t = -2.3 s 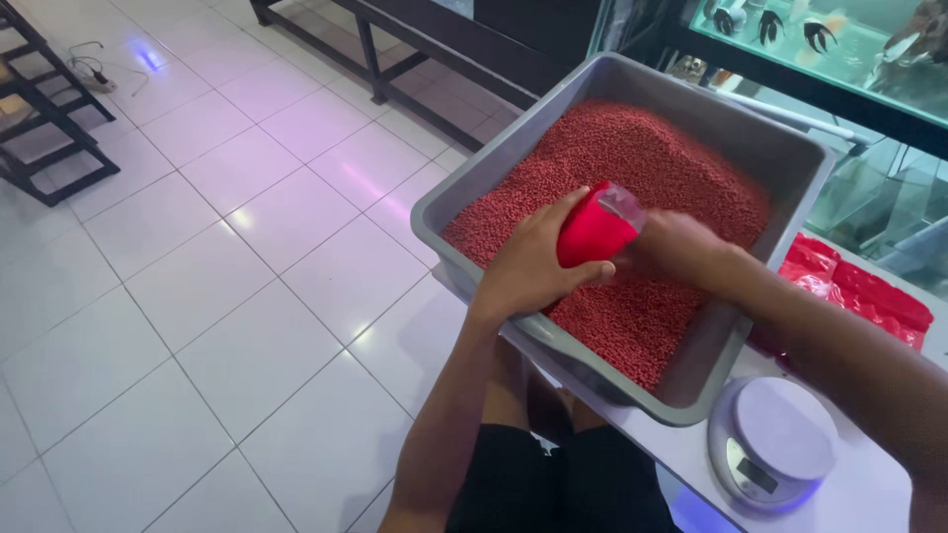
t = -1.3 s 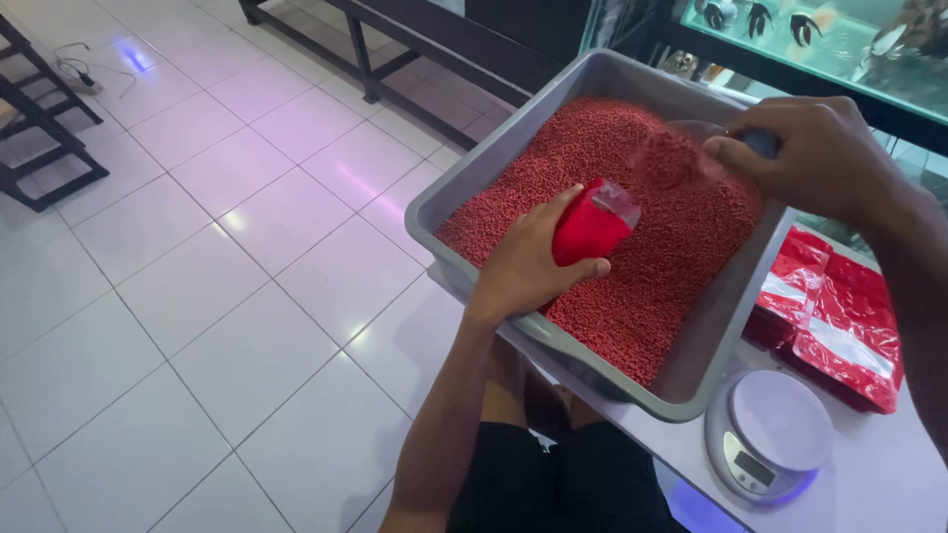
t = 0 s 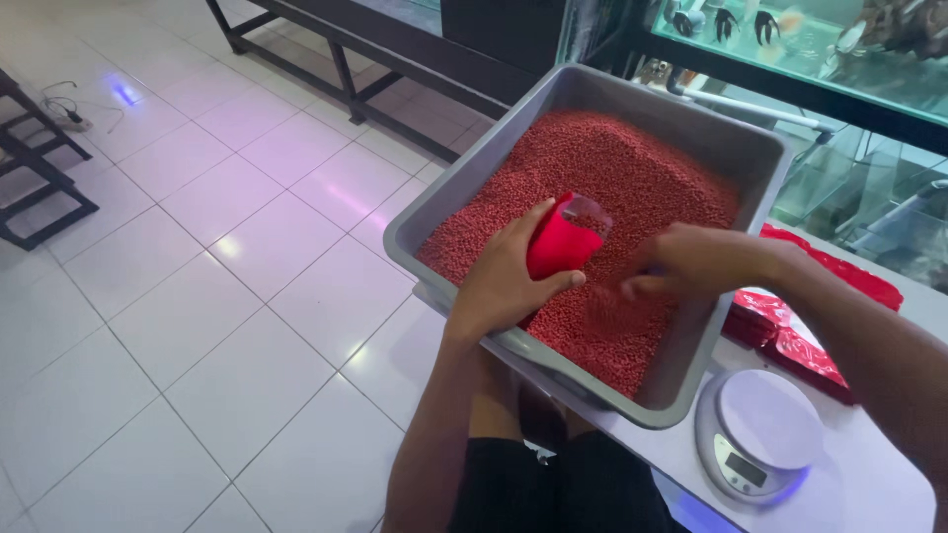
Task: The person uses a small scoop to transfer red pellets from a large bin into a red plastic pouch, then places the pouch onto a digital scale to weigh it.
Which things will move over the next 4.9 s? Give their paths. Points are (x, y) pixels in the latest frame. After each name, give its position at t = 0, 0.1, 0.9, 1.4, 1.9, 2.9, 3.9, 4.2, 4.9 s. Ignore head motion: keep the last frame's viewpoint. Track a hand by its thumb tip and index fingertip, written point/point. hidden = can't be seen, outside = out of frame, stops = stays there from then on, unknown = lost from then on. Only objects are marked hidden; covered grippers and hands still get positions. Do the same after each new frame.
red stand-up pouch: (564, 241) (563, 241) (563, 241) (563, 239) (563, 239) (562, 244) (868, 400) outside outside
clear bottle scoop with blue cap: (619, 296) (638, 249) (624, 169) (597, 318) (666, 193) (610, 299) (596, 303) stops
left hand: (583, 286)/(553, 201) (584, 278)/(547, 202) (585, 279)/(549, 200) (586, 285)/(552, 200) (585, 276)/(549, 200) (593, 278)/(556, 186) (793, 375)/(792, 358) (894, 452)/(887, 423) outside
right hand: (629, 285)/(639, 286) (652, 247)/(652, 255) (645, 187)/(645, 149) (605, 323)/(626, 316) (693, 177)/(697, 186) (618, 302)/(634, 264) (903, 442)/(846, 410) outside outside

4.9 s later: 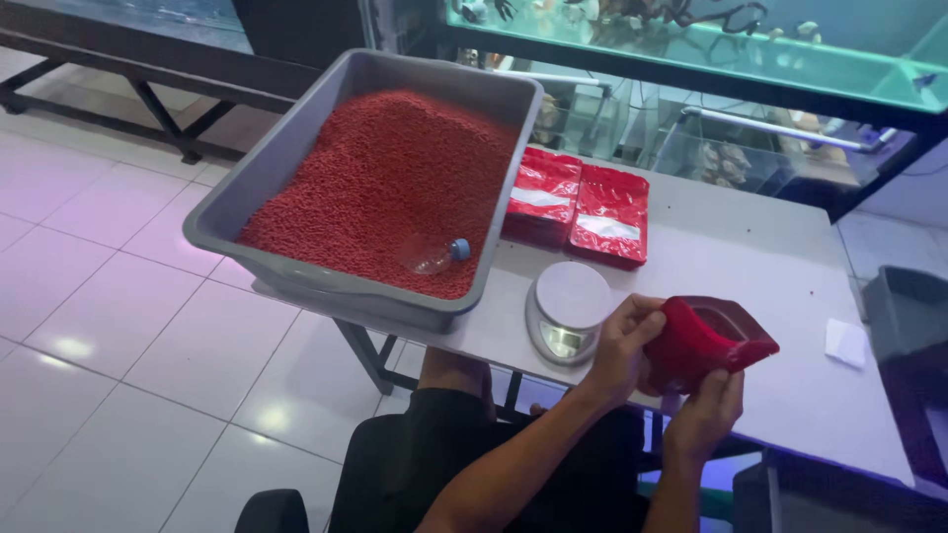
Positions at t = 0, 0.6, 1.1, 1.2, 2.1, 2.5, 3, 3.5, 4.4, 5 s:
red stand-up pouch: (701, 343) (713, 345) (665, 290) (646, 272) (611, 258) (611, 258) (611, 258) (609, 254) (560, 240) (545, 222)
left hand: (661, 315)/(663, 309) (660, 313)/(692, 301) (615, 265)/(648, 290) (599, 250)/(632, 270) (511, 261)/(528, 248) (523, 269)/(533, 258) (523, 266)/(534, 259) (571, 285)/(554, 240) (540, 250)/(542, 226) (508, 240)/(524, 212)
right hand: (717, 372)/(715, 346) (749, 375)/(721, 346) (698, 328)/(657, 320) (674, 300)/(636, 303) (641, 300)/(637, 274) (656, 302)/(648, 276) (628, 306)/(636, 282) (607, 307)/(629, 289) (587, 302)/(652, 251) (580, 262)/(651, 207)

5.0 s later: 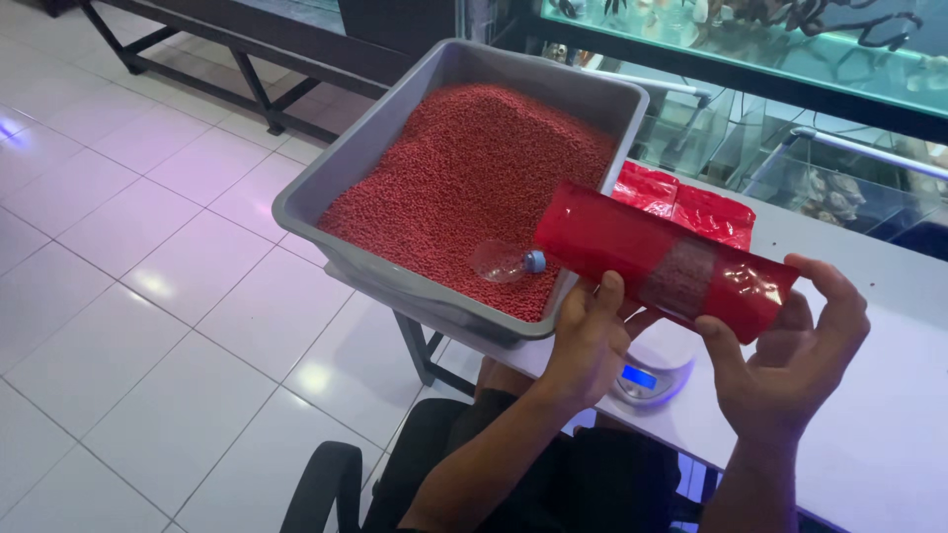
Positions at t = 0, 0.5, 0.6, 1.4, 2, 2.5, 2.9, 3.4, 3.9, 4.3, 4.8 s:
red stand-up pouch: (662, 264) (649, 256) (651, 256) (646, 261) (710, 299) (705, 303) stops
left hand: (614, 278)/(630, 244) (608, 266)/(630, 244) (608, 266)/(631, 241) (633, 264)/(610, 220) (696, 314)/(688, 264) (649, 302)/(646, 251) (599, 294)/(604, 259) stops
right hand: (699, 317)/(812, 271) (690, 301)/(774, 254) (692, 303)/(776, 254) (674, 339)/(738, 294) (659, 358)/(703, 316) (720, 358)/(719, 317) (718, 357)/(724, 327) (713, 357)/(727, 327) (703, 357)/(729, 329) (702, 361)/(725, 333) (695, 358)/(721, 332)

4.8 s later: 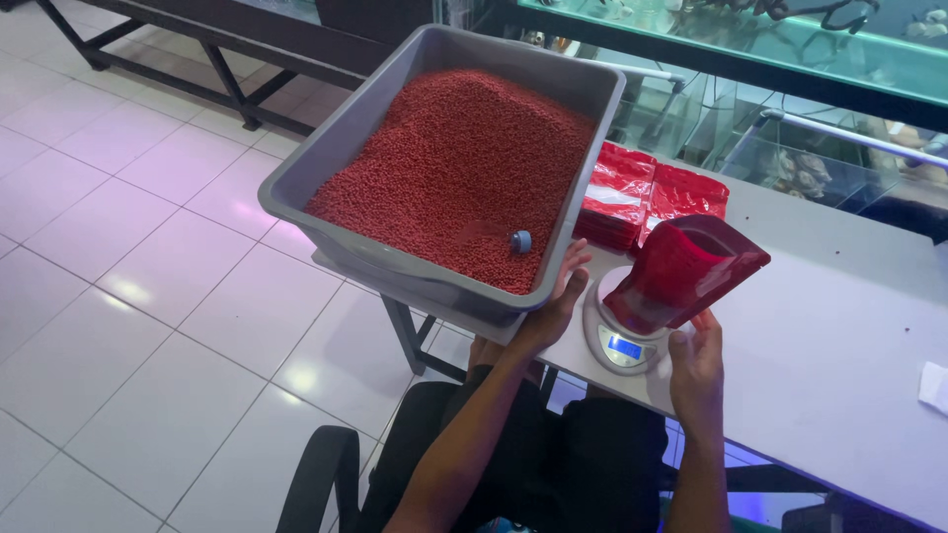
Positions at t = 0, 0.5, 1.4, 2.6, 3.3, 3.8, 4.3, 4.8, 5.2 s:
red stand-up pouch: (681, 274) (681, 274) (679, 272) (620, 226) (612, 221) (619, 223) (684, 261) (681, 271) (681, 268)
left hand: (580, 274)/(581, 242) (588, 278)/(589, 246) (620, 310)/(611, 257) (618, 274)/(577, 216) (596, 273)/(586, 230) (604, 268)/(584, 222) (629, 266)/(650, 229) (619, 269)/(617, 233) (593, 275)/(590, 251)
right hand: (675, 325)/(698, 302) (655, 333)/(694, 307) (650, 330)/(678, 304) (660, 295)/(733, 244) (666, 252)/(731, 197) (669, 275)/(728, 237) (633, 313)/(695, 275) (694, 299)/(702, 277) (707, 318)/(709, 295)

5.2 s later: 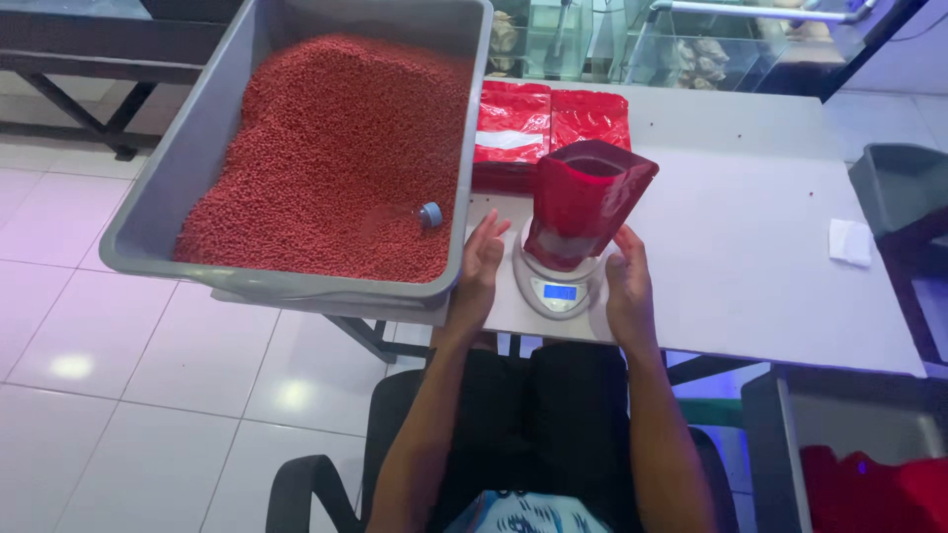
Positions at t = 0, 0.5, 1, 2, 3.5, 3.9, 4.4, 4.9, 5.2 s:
red stand-up pouch: (584, 206) (584, 206) (584, 206) (300, 94) (311, 155) (283, 137) (328, 92) (555, 132) (577, 173)
clear bottle scoop with blue cap: (412, 218) (412, 218) (412, 218) (412, 218) (374, 68) (396, 181) (398, 202) (399, 222) (399, 222)
left hand: (496, 239)/(492, 211) (505, 245)/(498, 216) (531, 248)/(509, 204) (360, 148)/(234, 71) (320, 210)/(269, 127) (300, 178)/(226, 120) (378, 143)/(262, 68) (533, 169)/(489, 104) (562, 198)/(531, 146)
right hand: (616, 252)/(617, 223) (605, 256)/(609, 231) (589, 261)/(612, 231) (401, 168)/(384, 142) (349, 53)/(364, 46) (358, 161)/(387, 154) (369, 230)/(367, 148) (563, 203)/(556, 182) (581, 216)/(575, 194)

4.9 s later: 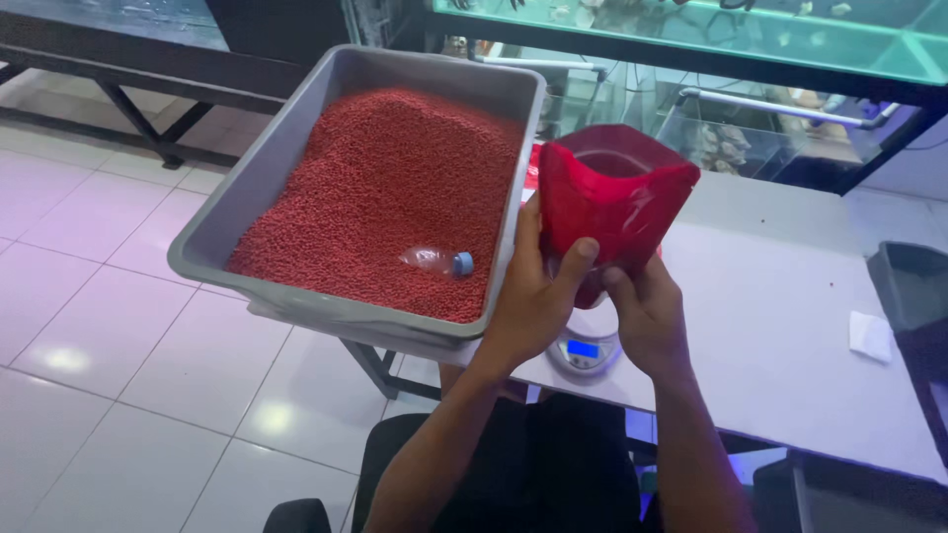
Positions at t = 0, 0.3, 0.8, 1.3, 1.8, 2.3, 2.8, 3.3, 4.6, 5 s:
red stand-up pouch: (610, 207) (620, 244) (619, 264) (619, 265) (619, 265) (618, 265) (729, 312) (750, 350) (750, 381) (739, 390)
left hand: (600, 242)/(559, 178) (611, 266)/(582, 215) (565, 270)/(562, 232) (552, 285)/(553, 258) (553, 290)/(551, 261) (594, 291)/(582, 251) (698, 331)/(700, 289) (734, 366)/(738, 323) (762, 367)/(767, 349) (735, 360)/(742, 347)
right hand: (608, 270)/(603, 250) (621, 284)/(615, 262) (655, 294)/(649, 266) (663, 309)/(656, 281) (650, 311)/(649, 285) (631, 316)/(649, 291) (716, 357)/(744, 337) (751, 381)/(764, 362) (764, 368)/(771, 364) (779, 383)/(787, 384)

